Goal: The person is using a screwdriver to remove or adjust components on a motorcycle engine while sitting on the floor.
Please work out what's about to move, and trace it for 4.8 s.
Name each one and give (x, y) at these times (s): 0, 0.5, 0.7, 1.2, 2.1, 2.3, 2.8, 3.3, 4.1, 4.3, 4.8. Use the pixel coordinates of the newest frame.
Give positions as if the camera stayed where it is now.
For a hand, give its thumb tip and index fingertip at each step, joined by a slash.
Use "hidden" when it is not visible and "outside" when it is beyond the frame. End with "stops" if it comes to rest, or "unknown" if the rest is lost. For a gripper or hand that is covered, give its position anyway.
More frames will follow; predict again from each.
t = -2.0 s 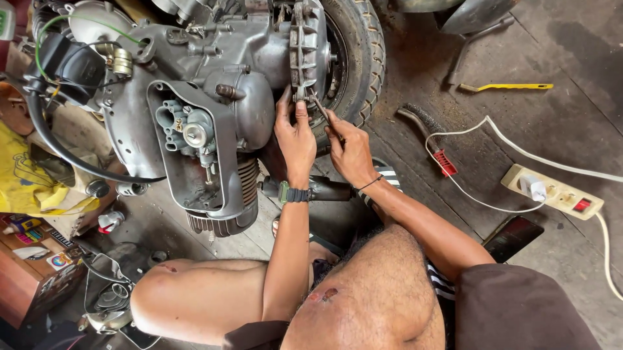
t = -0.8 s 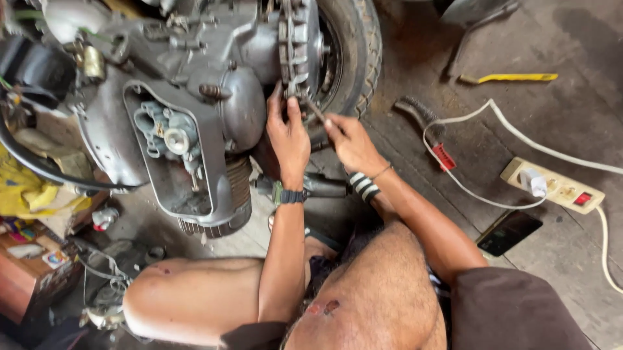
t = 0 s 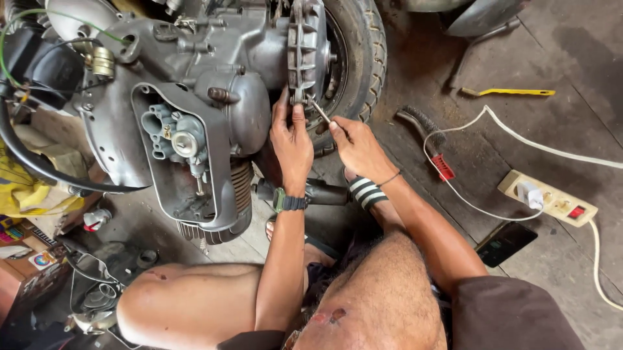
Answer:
screwdriver with red and yellow handle: (323, 115) (324, 119) (324, 114) (332, 88) (323, 99) (331, 113) (322, 117) (320, 111) (321, 112) (321, 115) (327, 121)
left hand: (295, 103)/(287, 84) (296, 104)/(288, 85) (296, 104)/(287, 84) (294, 106)/(292, 91) (294, 109)/(293, 97) (294, 109)/(293, 97) (295, 110)/(293, 98) (295, 109)/(291, 97) (309, 113)/(294, 101) (306, 111)/(293, 102) (315, 116)/(299, 102)
right hand: (336, 124)/(334, 141) (334, 125)/(337, 141) (332, 129)/(334, 144) (324, 93)/(322, 116) (317, 101)/(317, 108) (334, 125)/(328, 131) (325, 121)/(324, 131) (326, 119)/(328, 122) (324, 121)/(321, 118) (325, 123)/(323, 121) (330, 125)/(325, 125)

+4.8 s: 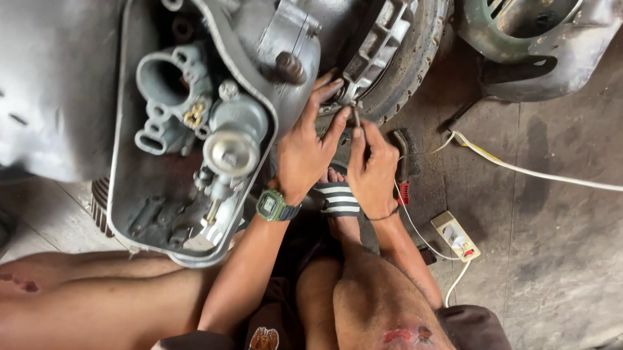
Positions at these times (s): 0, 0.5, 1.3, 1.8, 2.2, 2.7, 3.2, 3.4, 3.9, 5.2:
screwdriver with red and yellow handle: (357, 120) (359, 124) (360, 119) (359, 120) (368, 105) (368, 106) (371, 103) (375, 99) (376, 100) (369, 103)
right hand: (363, 129)/(350, 122) (362, 129)/(351, 123) (364, 127)/(350, 123) (366, 126)/(351, 124) (375, 116)/(377, 128) (379, 112)/(388, 125) (380, 111)/(387, 123) (380, 107)/(385, 123) (385, 108)/(391, 118) (378, 113)/(385, 120)

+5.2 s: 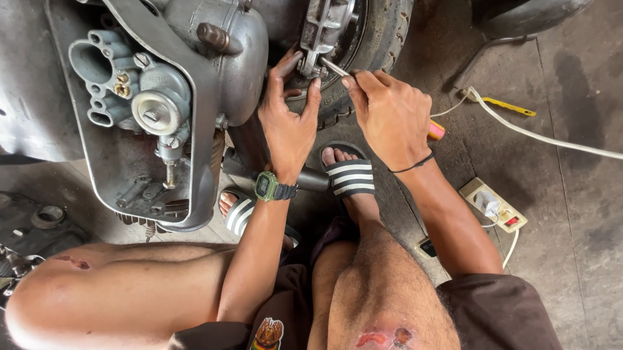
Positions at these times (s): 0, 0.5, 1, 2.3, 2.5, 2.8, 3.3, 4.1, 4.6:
left hand: (319, 86)/(300, 58) (315, 87)/(300, 60) (319, 86)/(301, 58) (315, 83)/(296, 47) (311, 83)/(296, 50) (309, 80)/(297, 51) (310, 80)/(293, 48) (308, 70)/(293, 34) (308, 76)/(287, 35)
right hand: (353, 79)/(363, 86) (353, 88)/(356, 84) (353, 86)/(354, 83) (354, 78)/(358, 73) (354, 79)/(358, 74) (353, 87)/(352, 86) (351, 76)/(352, 69) stops

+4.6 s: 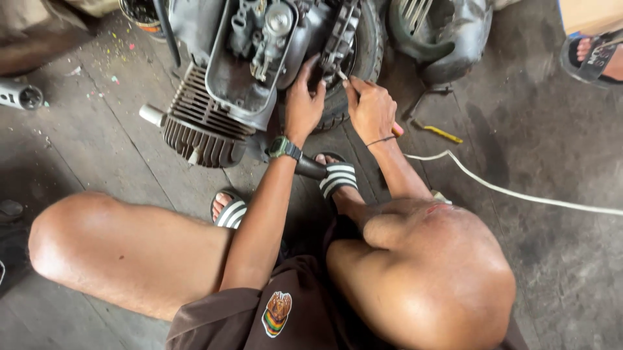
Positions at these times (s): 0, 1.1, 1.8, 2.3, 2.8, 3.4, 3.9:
screwdriver with red and yellow handle: (345, 79) (339, 86) (335, 90) (333, 94) (335, 94) (333, 90) (331, 81)
left hand: (321, 88)/(316, 57) (303, 193)/(297, 187) (283, 278)/(303, 274) (317, 295)/(331, 295) (313, 278)/(325, 264) (338, 256)/(342, 257) (320, 222)/(316, 215)
right hand: (350, 88)/(351, 85) (340, 97)/(339, 89) (340, 100)/(337, 91) (340, 102)/(337, 97) (341, 101)/(338, 95) (341, 95)/(338, 95) (339, 89)/(335, 88)

